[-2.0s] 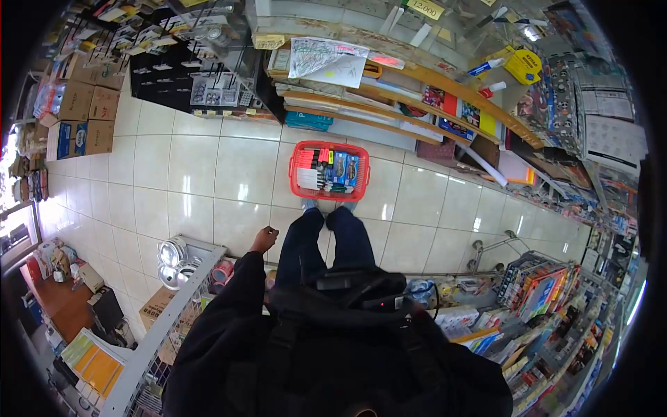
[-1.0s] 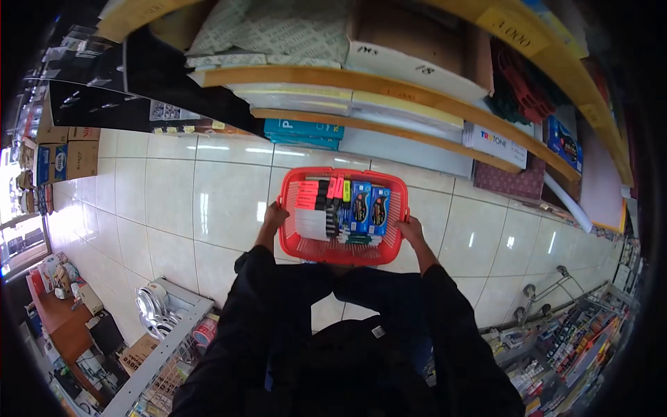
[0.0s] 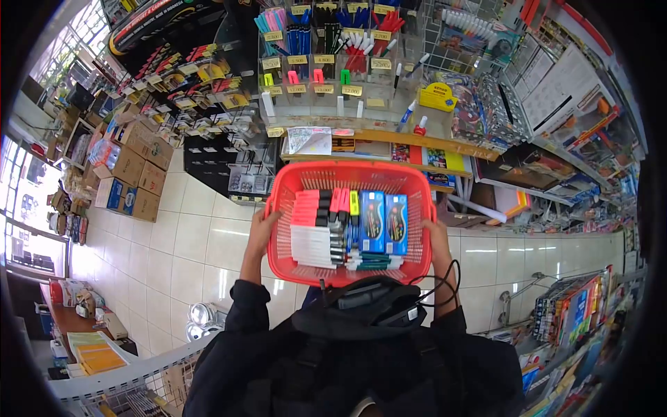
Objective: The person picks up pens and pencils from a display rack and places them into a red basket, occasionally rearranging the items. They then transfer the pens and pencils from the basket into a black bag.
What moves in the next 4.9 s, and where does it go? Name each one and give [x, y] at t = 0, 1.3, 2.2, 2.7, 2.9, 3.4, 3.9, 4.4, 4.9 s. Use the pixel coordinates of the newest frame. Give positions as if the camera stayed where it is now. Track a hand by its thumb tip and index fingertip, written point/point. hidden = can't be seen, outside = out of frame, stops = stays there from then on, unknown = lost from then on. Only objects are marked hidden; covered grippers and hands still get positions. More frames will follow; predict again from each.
red plastic basket: [350, 223] [341, 179] stops
blue marker with white ends: [416, 68] [416, 68] [416, 68] [416, 68] [418, 65] [419, 94] [385, 153] [359, 216] hidden
left hand: [280, 212]/[283, 211] [282, 165]/[283, 164] [281, 173]/[284, 167] stops
right hand: [421, 222]/[418, 221] [410, 182]/[408, 181] [407, 183]/[407, 188] [432, 74]/[438, 70] [420, 59]/[429, 53] [437, 79]/[436, 80] [397, 146]/[399, 141] [372, 216]/[373, 215] [383, 184]/[385, 180]

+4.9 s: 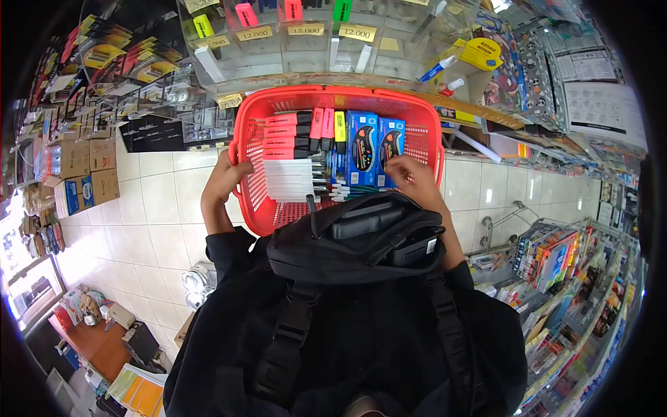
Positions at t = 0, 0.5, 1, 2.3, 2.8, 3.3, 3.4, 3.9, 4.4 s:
red plastic basket: [337, 160] [339, 162] [347, 171] [331, 163] [329, 160] stops
left hand: [250, 167]/[256, 152] [251, 160]/[249, 141] [246, 156]/[248, 142] [233, 156]/[235, 140] [234, 165]/[232, 137] stops
right hand: [397, 171]/[398, 163] [421, 182]/[418, 169] [432, 194]/[428, 177] [424, 177]/[420, 170] [480, 99]/[483, 108] outside outside outside outside

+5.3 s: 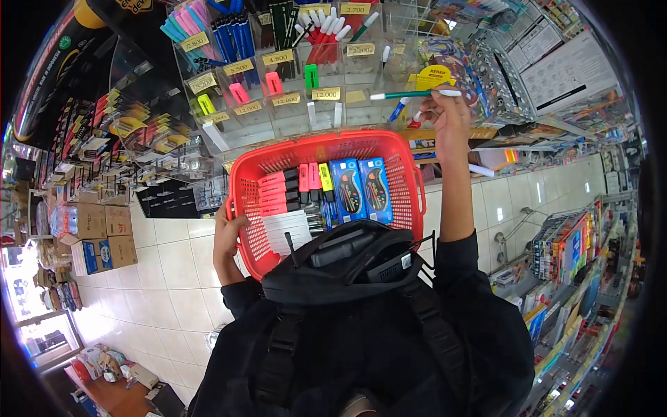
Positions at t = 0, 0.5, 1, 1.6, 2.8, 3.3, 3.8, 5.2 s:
green marker with white ends: [415, 95] [362, 227] [350, 242] [362, 234] hidden hidden hidden hidden
red marker with white ends: hidden hidden hidden hidden [332, 41] [371, 19] [372, 88] [319, 207]
right hand: [435, 96]/[433, 92] [381, 230]/[379, 224] [390, 256]/[356, 245] [379, 234]/[371, 229] [342, 35]/[352, 30] [413, 17]/[417, 11] [404, 102]/[409, 91] [329, 196]/[327, 180]

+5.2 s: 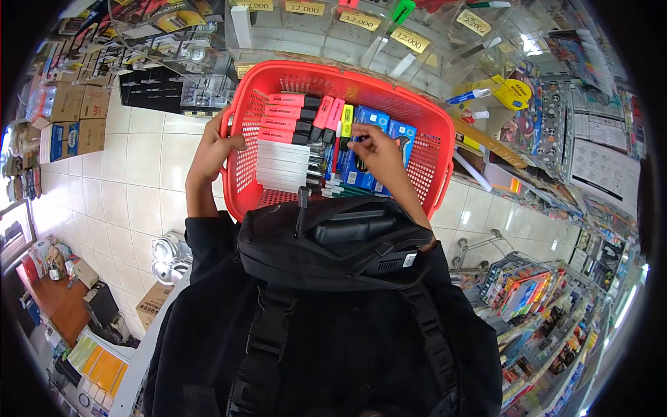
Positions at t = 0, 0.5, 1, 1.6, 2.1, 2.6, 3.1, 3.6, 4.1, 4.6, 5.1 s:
red marker with white ends: hidden hidden outside [544, 60] [366, 144] [341, 154] stops
right hand: [349, 147]/[353, 128] [376, 135]/[371, 125] [483, 1]/[485, 1] [591, 80]/[579, 65] [370, 126]/[369, 121] [340, 150]/[349, 130] [342, 158]/[351, 155] [343, 154]/[352, 153] [343, 155]/[351, 152] [346, 149]/[353, 149] [481, 10]/[489, 9]

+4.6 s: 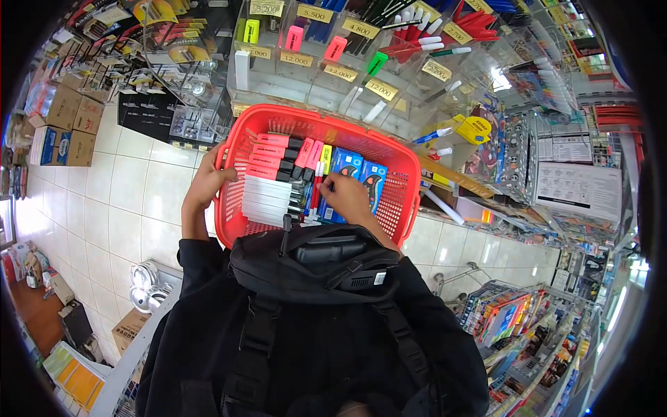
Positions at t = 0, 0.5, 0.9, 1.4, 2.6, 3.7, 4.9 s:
red marker with white ends: hidden [417, 50] [423, 42] [444, 92] [317, 198] stops
right hand: [324, 186]/[330, 186] [440, 60]/[449, 58] [441, 39]/[450, 39] [492, 77]/[483, 78] [316, 191]/[320, 184] [313, 195]/[314, 166] [316, 189]/[321, 161]

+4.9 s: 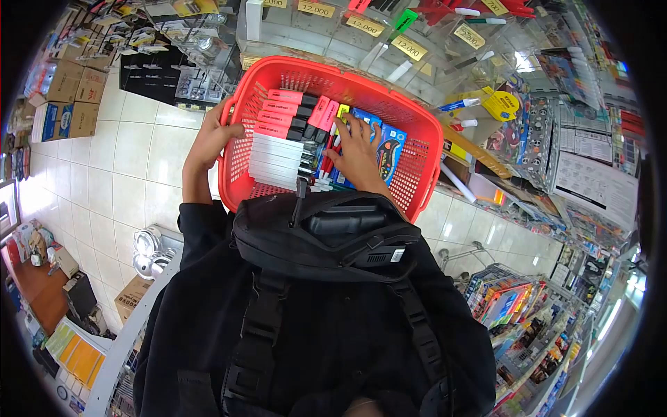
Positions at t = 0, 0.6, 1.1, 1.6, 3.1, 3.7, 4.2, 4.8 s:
red marker with white ends: hidden hidden hidden hidden [469, 75] [344, 138] [325, 153] [319, 152]
right hand: [330, 151]/[337, 121] [334, 147]/[341, 126] [330, 147]/[340, 123] [332, 143]/[342, 120] [522, 66]/[532, 52] [361, 104]/[361, 98] [332, 138]/[333, 124] [326, 155]/[336, 121]

